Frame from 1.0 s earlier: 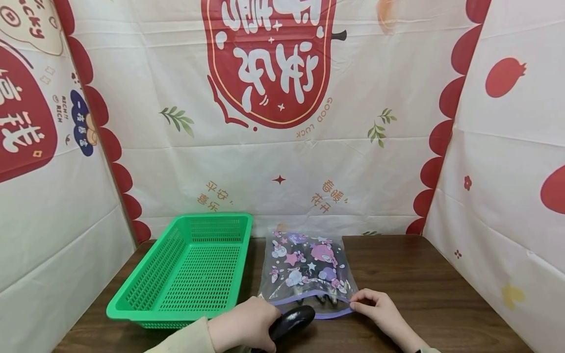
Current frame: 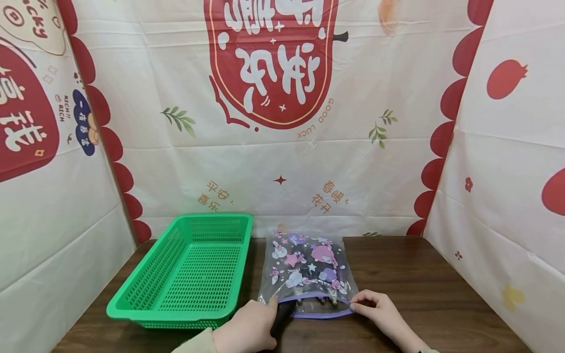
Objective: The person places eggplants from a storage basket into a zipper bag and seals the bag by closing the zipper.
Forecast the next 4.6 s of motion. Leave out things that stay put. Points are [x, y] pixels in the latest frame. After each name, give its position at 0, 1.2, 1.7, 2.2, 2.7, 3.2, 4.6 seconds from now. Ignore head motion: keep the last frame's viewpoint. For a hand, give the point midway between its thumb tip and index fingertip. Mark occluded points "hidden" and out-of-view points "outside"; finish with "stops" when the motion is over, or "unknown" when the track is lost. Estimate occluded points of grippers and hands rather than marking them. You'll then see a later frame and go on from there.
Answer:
dark purple eggplant: [279, 320] [284, 309] [286, 309] [285, 306] [284, 309] [284, 299] hidden
left hand: [283, 324] [294, 300] [299, 301] [304, 323] [303, 330] [303, 323] [295, 296]

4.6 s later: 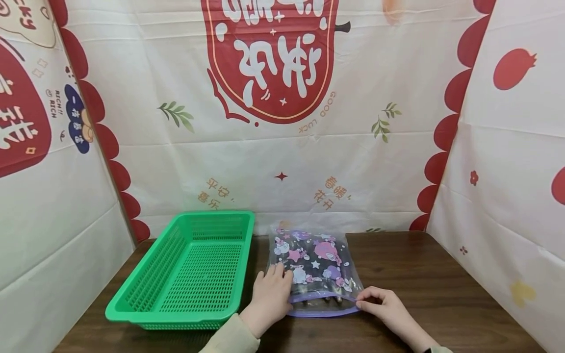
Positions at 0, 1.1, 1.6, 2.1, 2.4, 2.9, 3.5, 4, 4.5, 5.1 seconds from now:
left hand: [300, 294] [283, 303] [282, 303] [280, 302] [281, 303] [284, 301] [287, 300] [286, 299] [286, 300] [284, 303]
right hand: [366, 303] [377, 299] [376, 301] [332, 297] [298, 304] [289, 306] [293, 304] [293, 305] stops

